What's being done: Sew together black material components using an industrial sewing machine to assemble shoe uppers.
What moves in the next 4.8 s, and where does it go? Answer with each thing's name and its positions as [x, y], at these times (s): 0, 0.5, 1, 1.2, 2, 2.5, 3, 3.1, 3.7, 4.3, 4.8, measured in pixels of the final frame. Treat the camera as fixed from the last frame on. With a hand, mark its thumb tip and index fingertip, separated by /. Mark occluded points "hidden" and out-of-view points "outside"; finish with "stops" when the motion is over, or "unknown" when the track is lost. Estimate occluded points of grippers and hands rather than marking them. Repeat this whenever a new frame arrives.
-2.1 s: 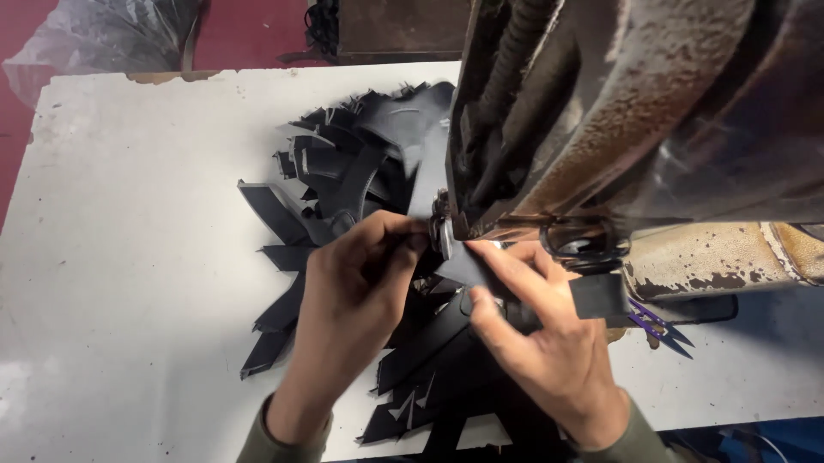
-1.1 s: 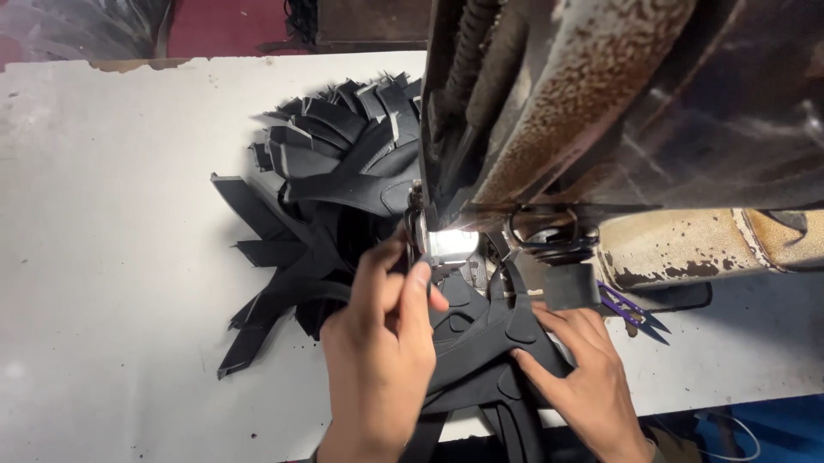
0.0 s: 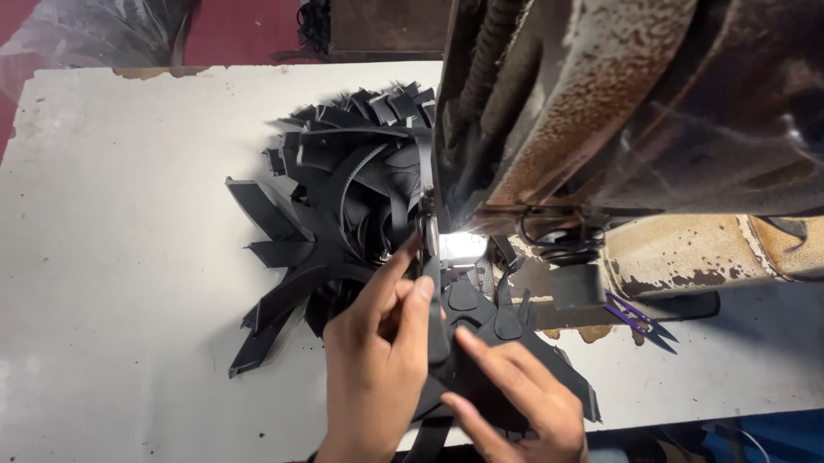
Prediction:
black shoe upper strap piece: [440, 354] [437, 298] [431, 273] [437, 260] [429, 272] [408, 231] [380, 228] [391, 208] [379, 144] stops
black shoe upper strap piece: hidden hidden hidden hidden hidden hidden [490, 340] [501, 337] [499, 372] [443, 380] [438, 347]
left hand: [427, 291]/[419, 243] [411, 287]/[415, 253] [396, 262]/[420, 216] [397, 261]/[414, 234] [392, 265]/[413, 247] [404, 281]/[406, 258] [424, 290]/[411, 255] [429, 276]/[418, 250] [476, 370]/[469, 340] [429, 316]/[423, 270] [421, 323]/[411, 279]
right hand: [448, 406]/[462, 336] [442, 351]/[459, 283] [432, 316]/[449, 256] [448, 294]/[456, 242] [444, 321]/[455, 258] [469, 260]/[462, 241] [495, 363]/[524, 285] [492, 402]/[529, 308] [517, 422]/[532, 373] [437, 449]/[454, 379] [448, 402]/[458, 335]

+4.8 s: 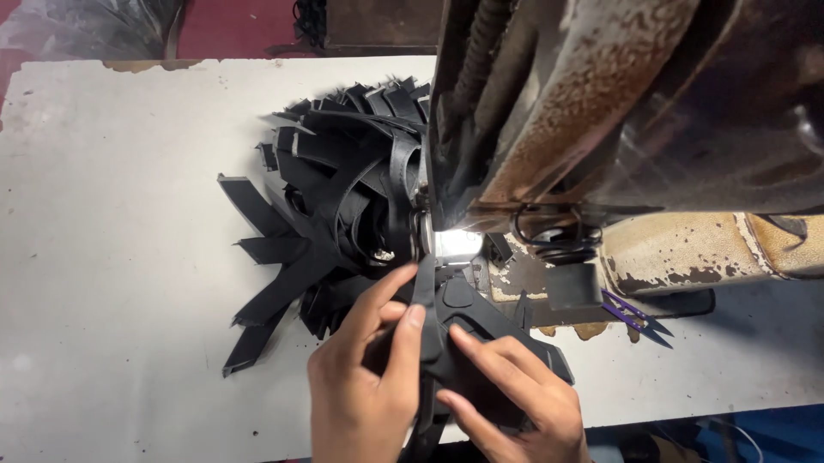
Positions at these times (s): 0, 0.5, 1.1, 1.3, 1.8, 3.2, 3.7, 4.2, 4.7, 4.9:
black shoe upper strap piece: [435, 347] [414, 302] [425, 271] [429, 266] [415, 283] [400, 239] [389, 195] [379, 170] hidden hidden
stack of black strap pieces: [483, 328] [483, 328] [483, 328] [483, 328] [483, 328] [483, 328] [483, 328] [475, 380] [491, 392] [503, 408]
left hand: [418, 323]/[408, 278] [394, 308]/[398, 272] [383, 264]/[405, 234] [386, 259]/[405, 236] [387, 276]/[384, 250] [419, 306]/[397, 255] [441, 343]/[423, 297] [437, 365]/[432, 338] [429, 374]/[421, 344] [418, 403]/[414, 352]
right hand: [446, 403]/[456, 335] [433, 362]/[447, 297] [429, 312]/[445, 255] [435, 301]/[446, 243] [436, 344]/[430, 283] [465, 311]/[442, 269] [491, 341]/[439, 277] [476, 428]/[521, 330] [539, 423]/[559, 333] [566, 439]/[562, 370]

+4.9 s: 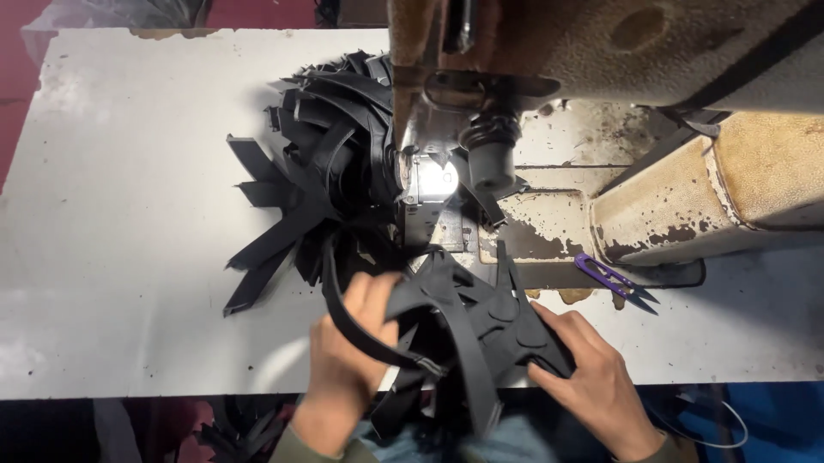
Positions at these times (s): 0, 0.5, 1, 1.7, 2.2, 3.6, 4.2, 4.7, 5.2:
stack of black strap pieces: [470, 328] [480, 321] [455, 334] [521, 307] [498, 311] [431, 232] stops
black shoe upper strap piece: hidden hidden hidden hidden [485, 298] [386, 250] [372, 191] [384, 161] [364, 145]
left hand: [392, 319]/[391, 273] [428, 342]/[411, 290] [394, 417]/[390, 354] [370, 425]/[380, 365] [426, 335]/[420, 281] [389, 197]/[380, 141] [363, 200]/[371, 176] [358, 171]/[377, 142] [362, 180]/[364, 167]
right hand: [536, 372]/[536, 309] [760, 349]/[722, 381] [501, 350]/[482, 275] [553, 323]/[560, 257] [575, 323]/[571, 275] [405, 322]/[419, 257] [405, 275]/[421, 206] [400, 229]/[414, 166] [410, 203]/[411, 154]

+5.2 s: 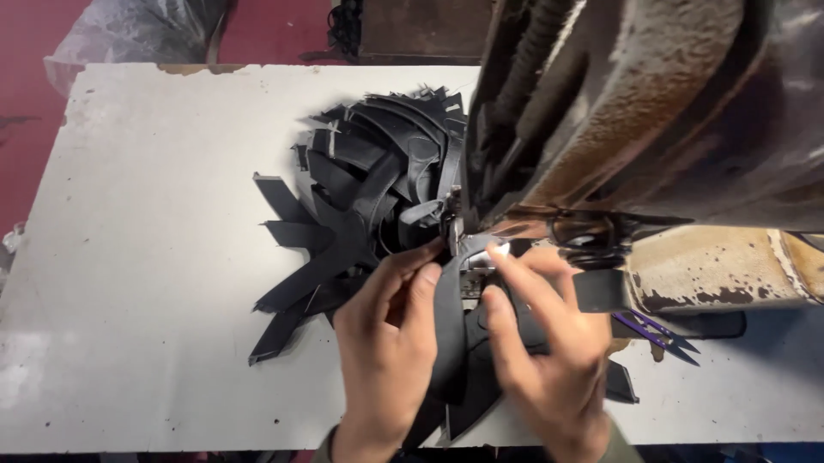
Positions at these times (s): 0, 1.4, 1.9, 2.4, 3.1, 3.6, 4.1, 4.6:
black shoe upper strap piece: [457, 257] [437, 206] [378, 170] stops
black shoe upper strap piece: hidden hidden [529, 334] [477, 421] [467, 355] [454, 298] [461, 277] [450, 288]
left hand: [436, 275]/[436, 257] [459, 279]/[444, 244] [484, 350]/[468, 291] [477, 352]/[471, 286] [453, 320]/[441, 273] [430, 285]/[440, 252] [423, 263]/[444, 224] [434, 284]/[434, 260]
right hand: [487, 298]/[492, 250] [538, 266]/[537, 259] [547, 356]/[553, 313] [486, 456]/[487, 427] [477, 407]/[489, 340] [471, 354]/[486, 289] [467, 318]/[483, 258] [459, 336]/[467, 274]

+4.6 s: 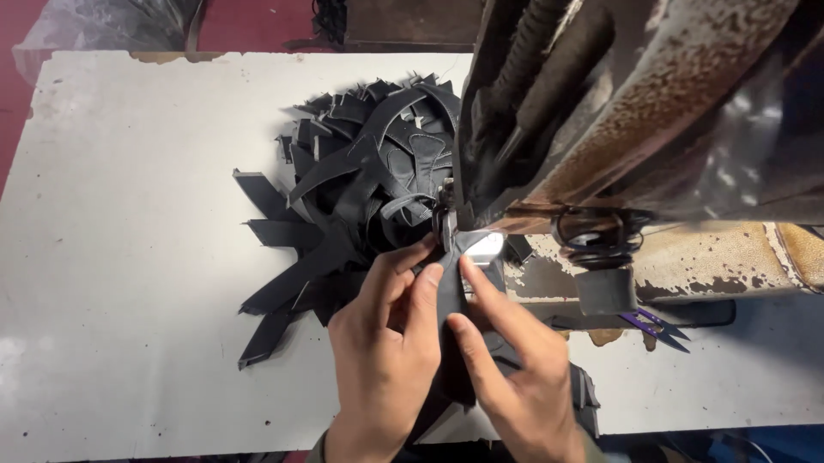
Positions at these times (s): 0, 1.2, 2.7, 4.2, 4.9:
black shoe upper strap piece: [448, 277] [416, 224] [387, 103] stops
black shoe upper strap piece: hidden hidden [470, 371] [469, 238] [462, 262]
left hand: [431, 273]/[430, 248] [448, 291]/[432, 246] [451, 274]/[447, 219] [425, 250]/[436, 227] [407, 247]/[432, 223]
right hand: [458, 327]/[465, 262] [521, 255]/[518, 243] [465, 410]/[482, 347] [488, 276]/[501, 230] [466, 309]/[479, 243]

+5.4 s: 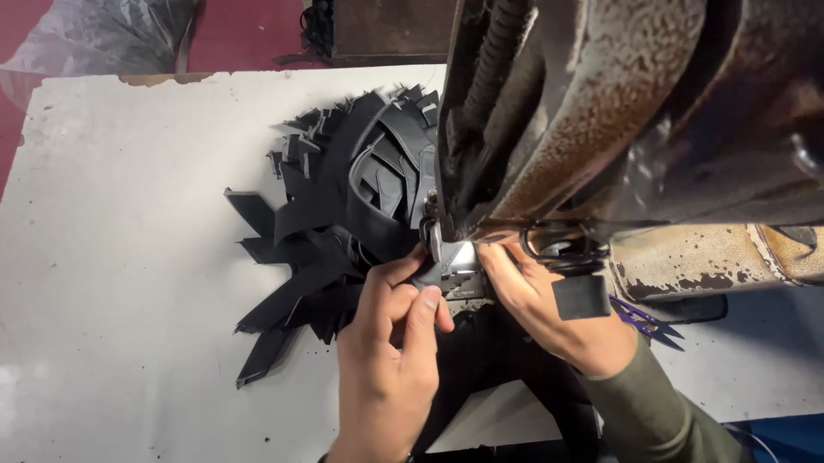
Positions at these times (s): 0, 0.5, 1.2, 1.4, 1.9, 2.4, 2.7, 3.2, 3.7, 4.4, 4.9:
black shoe upper strap piece: [406, 238] [389, 209] [325, 206] [325, 206] [325, 206] [325, 206] [325, 206] [325, 206] [325, 206] hidden hidden
black shoe upper strap piece: hidden [494, 349] [484, 423] [464, 417] [445, 373] [439, 307] [441, 287] [447, 266] [438, 289] [394, 248] [389, 203]
left hand: [433, 296]/[425, 254] [444, 289]/[428, 253] [490, 388]/[488, 344] [447, 344]/[433, 280] [431, 316]/[420, 269] [413, 303]/[420, 263] [406, 278]/[426, 235] [411, 283]/[418, 262] [395, 272]/[412, 236] [433, 315]/[414, 263] [435, 289]/[418, 255]
right hand: [519, 242]/[504, 222] [500, 374]/[506, 312] [499, 448]/[502, 431] [442, 462]/[476, 407] [453, 422]/[467, 356] [453, 362]/[471, 296] [446, 339]/[462, 279] [477, 294]/[489, 253] [466, 334]/[452, 277] [497, 265]/[492, 246] [518, 399]/[548, 328]

